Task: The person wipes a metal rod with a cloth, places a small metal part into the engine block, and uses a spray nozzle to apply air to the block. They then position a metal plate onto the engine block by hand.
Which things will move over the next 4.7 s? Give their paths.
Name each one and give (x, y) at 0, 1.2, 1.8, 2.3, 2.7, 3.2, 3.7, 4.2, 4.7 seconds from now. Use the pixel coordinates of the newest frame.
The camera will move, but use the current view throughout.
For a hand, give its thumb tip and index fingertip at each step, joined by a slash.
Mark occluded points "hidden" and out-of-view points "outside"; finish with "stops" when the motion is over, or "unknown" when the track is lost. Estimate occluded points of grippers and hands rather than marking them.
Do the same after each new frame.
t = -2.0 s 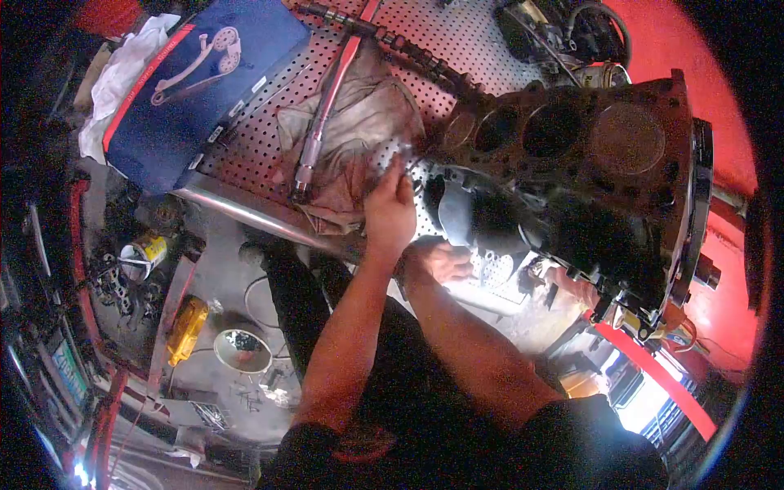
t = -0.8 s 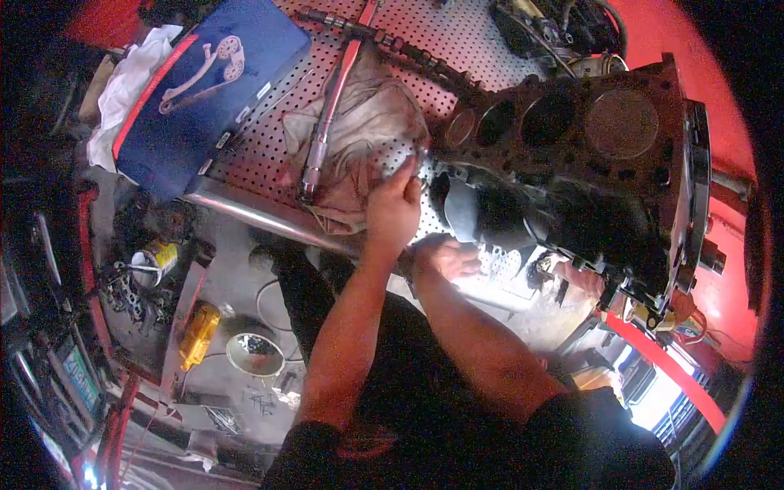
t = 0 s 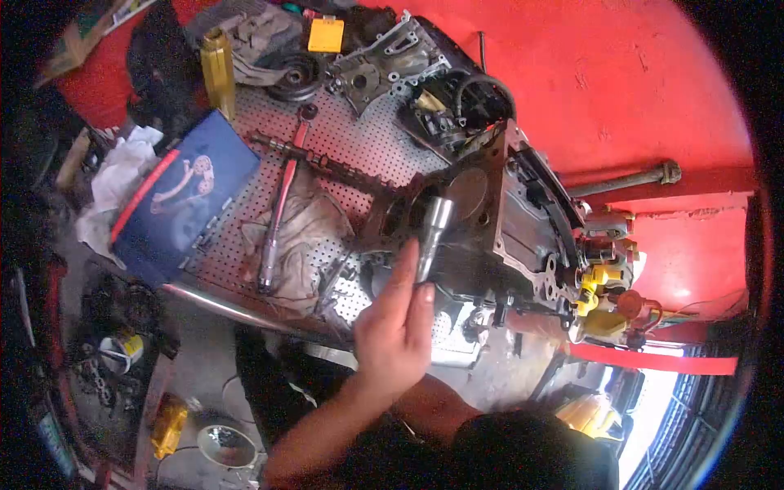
chrome socket with extension bar: (431, 239) (449, 231) (342, 269) (344, 261) (347, 253) (447, 239) (279, 238) (224, 253) (239, 243)
left hand: (426, 294)/(409, 247) (448, 291)/(440, 242) (337, 290)/(335, 274) (345, 267)/(342, 256) (349, 261)/(348, 255) (454, 293)/(443, 244) (280, 259)/(281, 225) (219, 284)/(230, 269) (310, 314)/(303, 290)
right hand: (393, 311)/(408, 315) (519, 262)/(520, 239) (495, 264)/(477, 229) (499, 261)/(475, 228) (501, 263)/(477, 225) (514, 266)/(537, 175) (480, 275)/(492, 211) (369, 396)/(398, 369) (329, 470)/(332, 466)

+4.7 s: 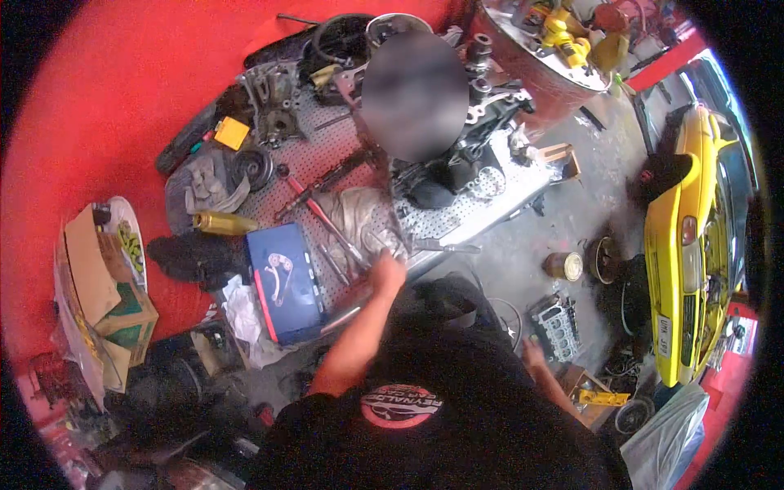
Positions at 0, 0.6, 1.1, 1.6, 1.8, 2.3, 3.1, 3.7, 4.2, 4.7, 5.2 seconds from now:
long-nozzle air blow gun with hose: (404, 235) (391, 243) (274, 286) (264, 253) (274, 237) (283, 244) (248, 269) (282, 274) (305, 269) (309, 262) (310, 252)
left hand: (401, 258)/(386, 250) (408, 245)/(394, 254) (297, 301)/(283, 294) (265, 260)/(280, 257) (277, 245)/(289, 246) (283, 253)/(300, 248) (245, 289)/(259, 272) (289, 286)/(295, 280) (310, 277)/(320, 271) (309, 272)/(321, 267) (306, 261)/(318, 259)
right hand: (520, 344)/(523, 340) (501, 296)/(504, 263) (358, 336)/(353, 321) (325, 347)/(329, 333) (368, 316)/(381, 306) (411, 320)/(422, 315) (373, 290)/(377, 249) (378, 173)/(361, 149) (363, 227)/(363, 230) (360, 225)/(360, 224) (354, 215)/(354, 215)

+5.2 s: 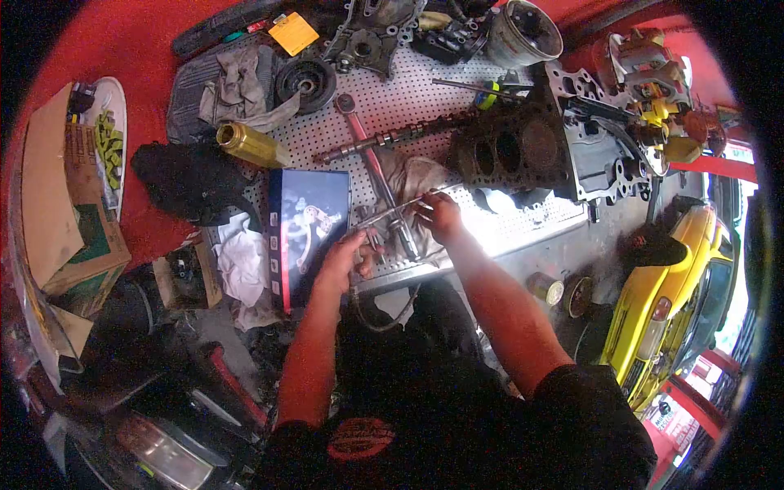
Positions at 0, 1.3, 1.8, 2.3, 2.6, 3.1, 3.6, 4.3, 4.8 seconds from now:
long-nozzle air blow gun with hose: (370, 223) (374, 232) (345, 233) (360, 209) (359, 197) (364, 173) (353, 193) (360, 161) (351, 185)
left hand: (362, 233)/(375, 233) (375, 248)/(377, 248) (347, 247)/(351, 246) (363, 217)/(372, 218) (358, 206)/(369, 210) (351, 172)/(367, 185) (336, 205)/(353, 210) (348, 166)/(362, 178) (328, 203)/(345, 205)
right hand: (428, 195)/(425, 193) (438, 201)/(429, 199) (461, 202)/(462, 195) (427, 166)/(419, 166) (413, 168)/(408, 161) (411, 160)/(413, 149) (415, 158)/(410, 157) (421, 153)/(420, 147) (419, 146)/(411, 146)

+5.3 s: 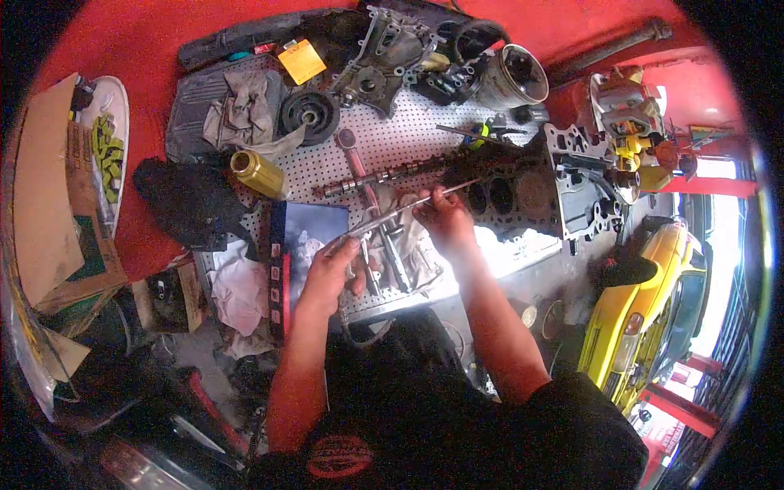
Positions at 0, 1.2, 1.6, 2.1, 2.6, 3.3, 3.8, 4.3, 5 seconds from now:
long-nozzle air blow gun with hose: (370, 227) (368, 274) (374, 264) (391, 241) (377, 285) (394, 255) (369, 280) (378, 278) (366, 300)
left hand: (353, 239)/(367, 243) (352, 291)/(360, 294) (364, 280)/(371, 284) (377, 252)/(387, 261) (362, 302)/(375, 301) (383, 268)/(392, 275) (368, 295)/(370, 297) (379, 291)/(382, 291) (354, 332)/(356, 325)
right hand: (438, 192)/(431, 189) (425, 242)/(424, 239) (442, 234)/(438, 232) (451, 225)/(451, 223) (446, 245)/(443, 244) (476, 225)/(474, 225) (458, 269)/(462, 257) (455, 206)/(456, 194) (496, 185)/(499, 156)

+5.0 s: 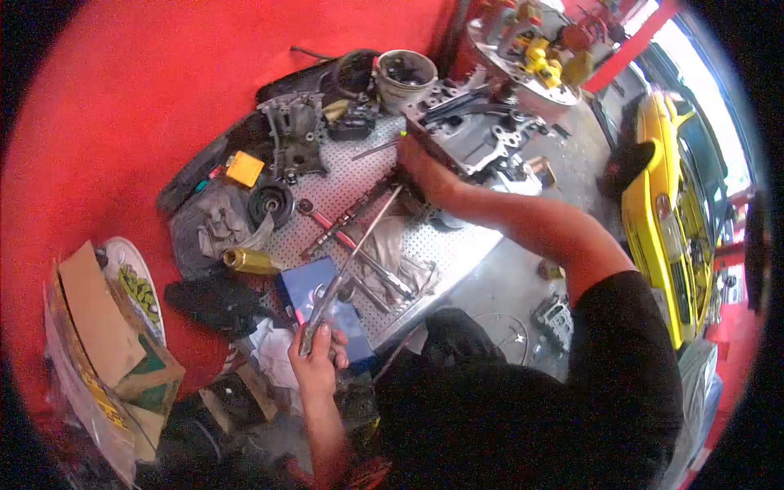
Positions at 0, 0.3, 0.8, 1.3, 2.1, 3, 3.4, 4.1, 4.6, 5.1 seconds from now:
long-nozzle air blow gun with hose: (326, 301) (336, 307) (313, 277) (351, 303) (331, 295) (343, 272) (374, 265) (359, 283) (338, 288) (331, 251)
left hand: (326, 326)/(330, 323) (337, 333)/(342, 329) (323, 291)/(331, 290) (382, 306)/(391, 302) (346, 308)/(353, 310) (342, 285)/(350, 283) (365, 279)/(367, 279) (359, 293)/(365, 294) (343, 292)/(354, 291) (340, 250)/(350, 250)
right hand: (403, 173)/(393, 151) (438, 264)/(432, 246) (492, 239)/(497, 223) (489, 122)/(485, 109) (512, 328)/(517, 326) (498, 345)/(494, 338) (500, 343)/(492, 334) (509, 355)/(508, 347) (505, 361)/(499, 353) (516, 357)/(517, 354)

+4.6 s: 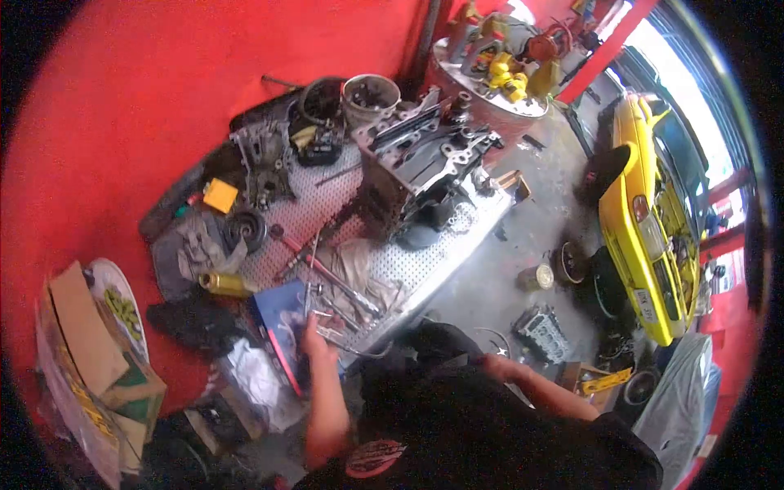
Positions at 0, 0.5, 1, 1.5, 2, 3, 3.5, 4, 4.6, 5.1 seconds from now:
long-nozzle air blow gun with hose: (310, 309) (303, 274) (322, 294) (332, 297) (332, 297) (332, 297) (332, 297) (332, 297) (332, 297) hidden
left hand: (310, 311)/(321, 310) (308, 272)/(317, 272) (350, 303)/(333, 287) (410, 364)/(398, 363) (417, 349)/(408, 349) (406, 326)/(401, 322) (418, 325)/(413, 322) (419, 315)/(413, 314) (459, 168)/(455, 142) (448, 153)/(434, 138)
right hand: (475, 374)/(469, 366) (488, 369)/(489, 366) (496, 362)/(481, 370) (507, 329)/(497, 334) (515, 314)/(503, 314) (525, 350)/(529, 356) (524, 360)/(527, 358) (523, 337)/(524, 332) (509, 266)/(506, 266) (504, 130)/(498, 131)

